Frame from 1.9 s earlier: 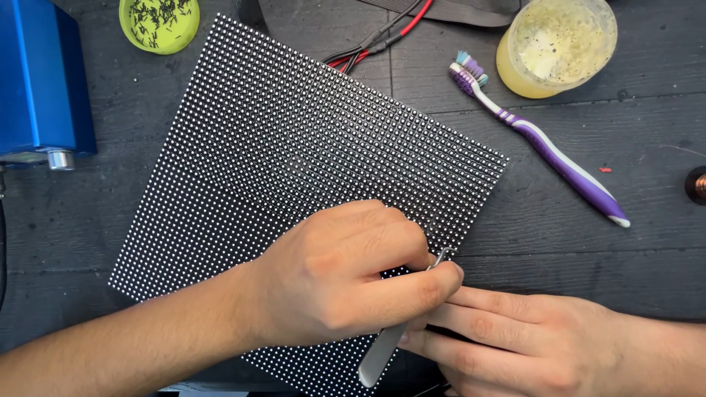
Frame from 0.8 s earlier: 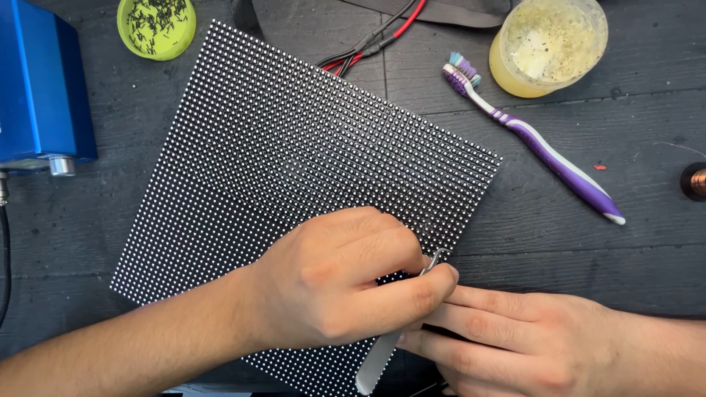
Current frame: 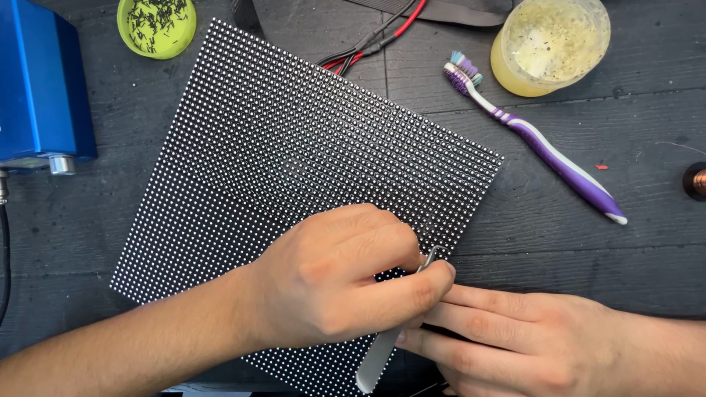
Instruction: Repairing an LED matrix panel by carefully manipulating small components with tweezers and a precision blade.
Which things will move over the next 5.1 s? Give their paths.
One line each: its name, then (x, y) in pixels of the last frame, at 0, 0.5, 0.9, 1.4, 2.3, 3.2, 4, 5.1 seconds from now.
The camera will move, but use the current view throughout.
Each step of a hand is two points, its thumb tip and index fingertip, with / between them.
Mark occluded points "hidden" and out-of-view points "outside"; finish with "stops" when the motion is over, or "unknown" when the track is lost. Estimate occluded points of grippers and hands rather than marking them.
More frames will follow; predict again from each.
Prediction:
silver metal tweezers: (395, 323) (396, 323) (389, 311) (370, 277) (364, 338) stops
left hand: (429, 266)/(442, 271) (436, 269)/(443, 272) (438, 277)/(442, 271) (411, 272)/(442, 284) (397, 296)/(372, 320) (398, 300)/(376, 317) (396, 305)/(374, 322) (394, 300)/(371, 321)
right hand: (443, 374)/(408, 336) (440, 370)/(417, 341) (442, 382)/(410, 342) (440, 392)/(438, 370) (428, 351)/(413, 333) (428, 353)/(413, 334) (428, 351)/(412, 334) (429, 360)/(412, 331)

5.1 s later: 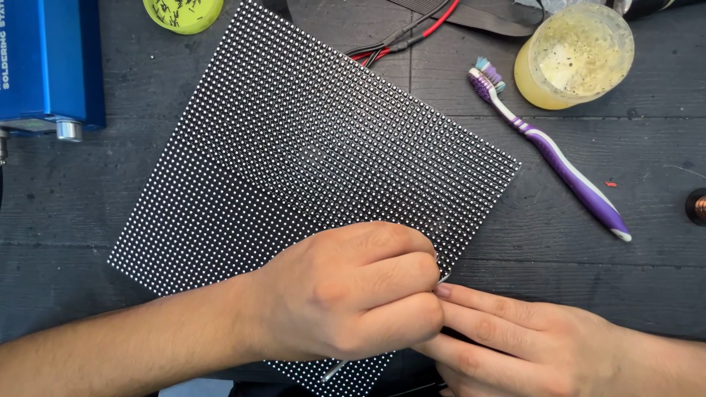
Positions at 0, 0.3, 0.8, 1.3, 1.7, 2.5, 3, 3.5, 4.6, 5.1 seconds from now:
right hand: (439, 360)/(424, 330) (438, 358)/(419, 333) (439, 355)/(409, 336) stops

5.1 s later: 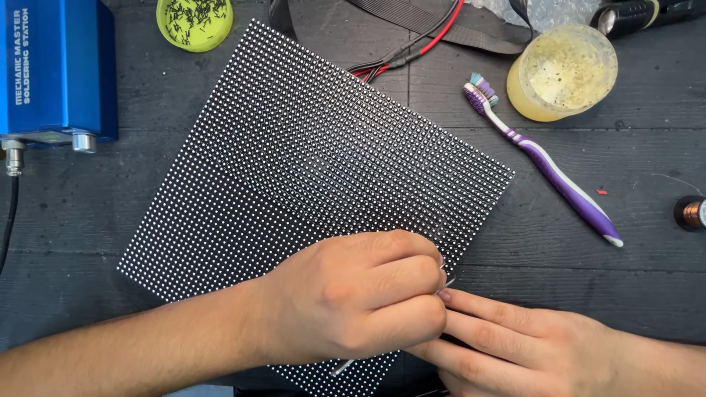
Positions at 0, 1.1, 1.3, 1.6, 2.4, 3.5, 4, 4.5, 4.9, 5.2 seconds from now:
silver metal tweezers: (393, 328) (391, 327) (391, 327) (391, 326) (394, 332) hidden hidden hidden (461, 294) (414, 254)
right hand: (438, 355)/(415, 338) (438, 354)/(415, 339) (437, 357)/(414, 340) (437, 355)/(413, 338) (443, 362)/(417, 344) (660, 278)/(673, 285) unknown

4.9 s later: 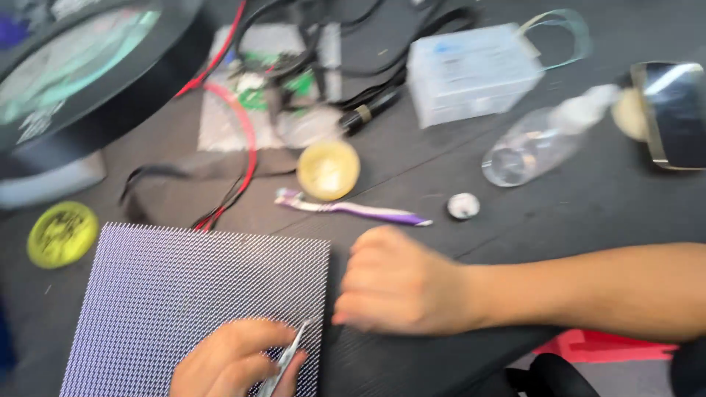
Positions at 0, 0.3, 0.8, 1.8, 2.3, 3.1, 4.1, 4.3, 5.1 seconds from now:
silver metal tweezers: (282, 364) (220, 359) (238, 377) (290, 354) (293, 353) stops
left hand: (306, 344)/(275, 372) (260, 331)/(232, 328) (263, 354)/(271, 349) (305, 359)/(296, 380) stops
right hand: (338, 316)/(347, 308) (341, 233)/(359, 214) (340, 287)/(344, 253) (353, 321)/(319, 286) (356, 320)/(323, 285) (355, 316)/(322, 284) stops

